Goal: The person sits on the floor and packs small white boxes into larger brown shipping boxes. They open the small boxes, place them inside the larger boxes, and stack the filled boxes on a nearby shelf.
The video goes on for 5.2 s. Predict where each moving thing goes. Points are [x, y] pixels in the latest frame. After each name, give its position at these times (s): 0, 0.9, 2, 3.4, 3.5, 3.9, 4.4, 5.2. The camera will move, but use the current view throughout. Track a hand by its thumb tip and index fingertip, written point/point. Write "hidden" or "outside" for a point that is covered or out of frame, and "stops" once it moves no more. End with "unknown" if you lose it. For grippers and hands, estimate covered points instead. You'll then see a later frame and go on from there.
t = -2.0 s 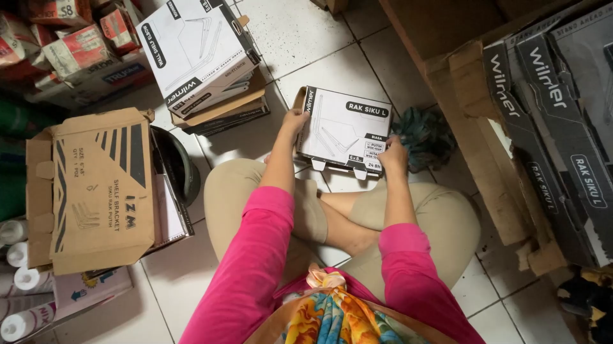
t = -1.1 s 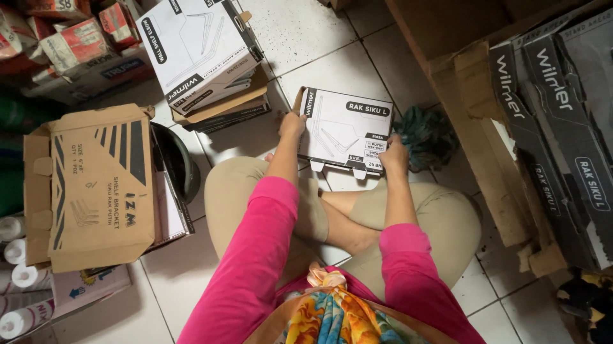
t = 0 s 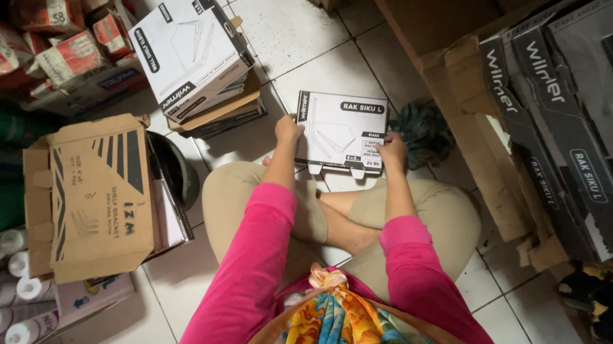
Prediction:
white Wilmer box labelled RAK SIKU L: [342, 132] [339, 122] [339, 117] [337, 117] [337, 117] [334, 114] stops
left hand: [299, 128]/[293, 115] [293, 129]/[294, 104] [296, 123]/[298, 111] [318, 126]/[317, 112] [346, 166]/[347, 157] [343, 158]/[341, 155] [334, 155]/[335, 151] [341, 156]/[336, 151]
right hand: [378, 146]/[385, 139] [375, 150]/[381, 129] [364, 156]/[365, 142] [362, 155]/[366, 147] [361, 155]/[365, 146] [354, 154]/[358, 146] [352, 153]/[353, 146] [350, 153]/[353, 146]

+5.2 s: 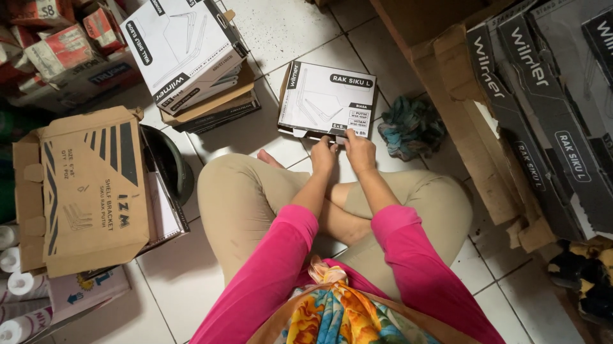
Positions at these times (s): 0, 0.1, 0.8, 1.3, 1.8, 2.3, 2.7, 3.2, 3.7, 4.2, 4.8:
left hand: [335, 145]/[330, 140] [335, 145]/[330, 140] [336, 143]/[333, 140] [337, 144]/[328, 138] [337, 143]/[330, 137] [338, 142]/[330, 139] [337, 144]/[326, 138] [335, 148]/[313, 135] [323, 137]/[301, 140] [294, 139]/[291, 133] [295, 138]/[289, 132]
right hand: [344, 142]/[347, 134] [344, 142]/[347, 134] [345, 143]/[346, 136] [346, 144]/[345, 138] [346, 144]/[345, 138] [346, 145]/[344, 139] [345, 144]/[345, 140] [345, 144]/[344, 141] [342, 145]/[339, 145] [307, 143]/[307, 130] [298, 135]/[301, 125]

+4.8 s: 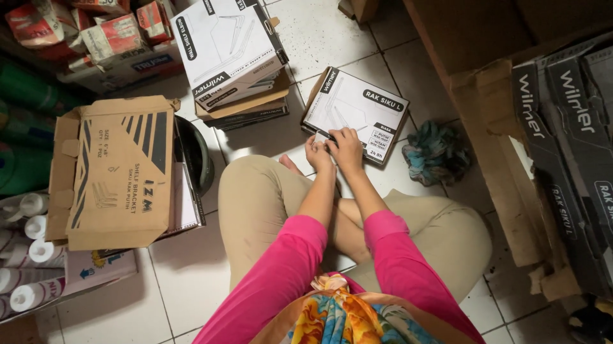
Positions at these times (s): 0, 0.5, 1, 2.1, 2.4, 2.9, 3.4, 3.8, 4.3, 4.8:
white Wilmer box labelled RAK SIKU L: [355, 116] [357, 119] [357, 120] [356, 119] [356, 119] [359, 120] [360, 120] [355, 116] [521, 186] outside
left hand: [321, 144]/[315, 137] [328, 148]/[321, 139] [324, 145]/[321, 144] [325, 147]/[318, 145] [321, 144]/[306, 147] [326, 135]/[310, 122] [323, 125]/[314, 114] [311, 115]/[304, 98] [406, 166]/[410, 115] outside
right hand: [326, 141]/[330, 132] [333, 145]/[335, 139] [333, 144]/[335, 138] [337, 148]/[333, 147] [334, 152]/[332, 150] [388, 140]/[401, 139] [388, 138]/[401, 134] [390, 146]/[402, 140] [502, 286]/outside outside

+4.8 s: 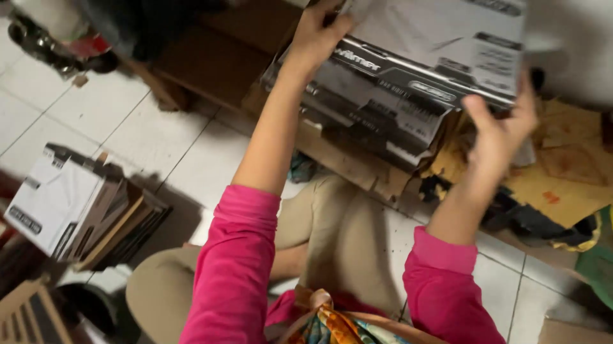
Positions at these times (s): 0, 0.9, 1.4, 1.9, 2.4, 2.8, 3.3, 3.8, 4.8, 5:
white Wilmer box labelled RAK SIKU L: [431, 43] outside hidden hidden hidden hidden hidden hidden hidden hidden
white Wilmer box labelled WALL SHELF ELBOW: [59, 201] [59, 201] [59, 201] [59, 201] [59, 192] [61, 196] [155, 165] [233, 179] stops
right hand: [468, 92]/[508, 61] [474, 32]/[527, 2] [355, 107]/[352, 108] [168, 183]/[164, 172] [86, 155]/[115, 171] [105, 181]/[114, 179] [207, 175]/[217, 166] [252, 201]/[261, 196] [271, 191]/[285, 175] [264, 200]/[275, 179]

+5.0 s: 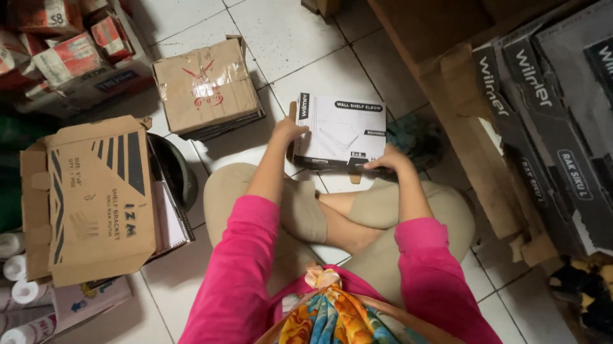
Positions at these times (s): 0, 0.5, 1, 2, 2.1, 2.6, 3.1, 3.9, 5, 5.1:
left hand: [311, 130]/[292, 122] [286, 75]/[282, 83] [311, 121]/[306, 105] [306, 117]/[307, 112] [314, 122]/[314, 117] [316, 121]/[313, 115] [318, 118]/[317, 115] [294, 123]/[293, 119] [313, 125]/[304, 122] [310, 126]/[303, 124]
right hand: [360, 169]/[378, 152] [389, 125]/[423, 104] [379, 119]/[394, 101] [386, 113]/[401, 96] [386, 113]/[400, 96] [377, 117]/[385, 108] [373, 126]/[377, 124] [351, 99]/[347, 95] [348, 125]/[347, 128] [348, 130]/[348, 134]

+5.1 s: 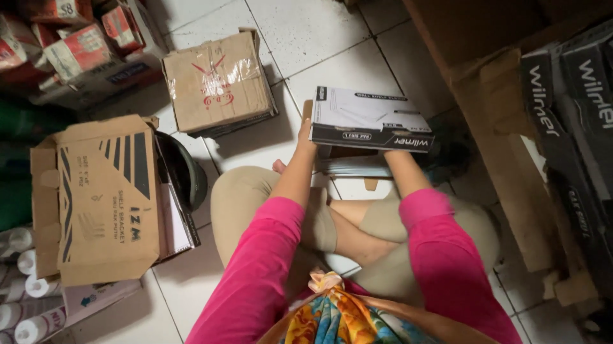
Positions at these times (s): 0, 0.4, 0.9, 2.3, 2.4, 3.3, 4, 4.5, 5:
bunch of white metal shelf brackets: [351, 165] [360, 156] stops
left hand: [327, 134]/[320, 131] [301, 129]/[300, 127] [306, 114]/[299, 112] [320, 121]/[318, 110] [319, 120]/[317, 110] [310, 114]/[310, 106] [315, 126]/[316, 110] [298, 99]/[307, 110] [320, 89]/[311, 100]
right hand: [367, 137]/[367, 141] [368, 179]/[365, 177] [391, 137]/[405, 137] [445, 109]/[436, 99] [442, 106]/[437, 95] [424, 117]/[435, 116] [428, 98]/[445, 87] [423, 131]/[434, 122] [442, 111]/[442, 107]

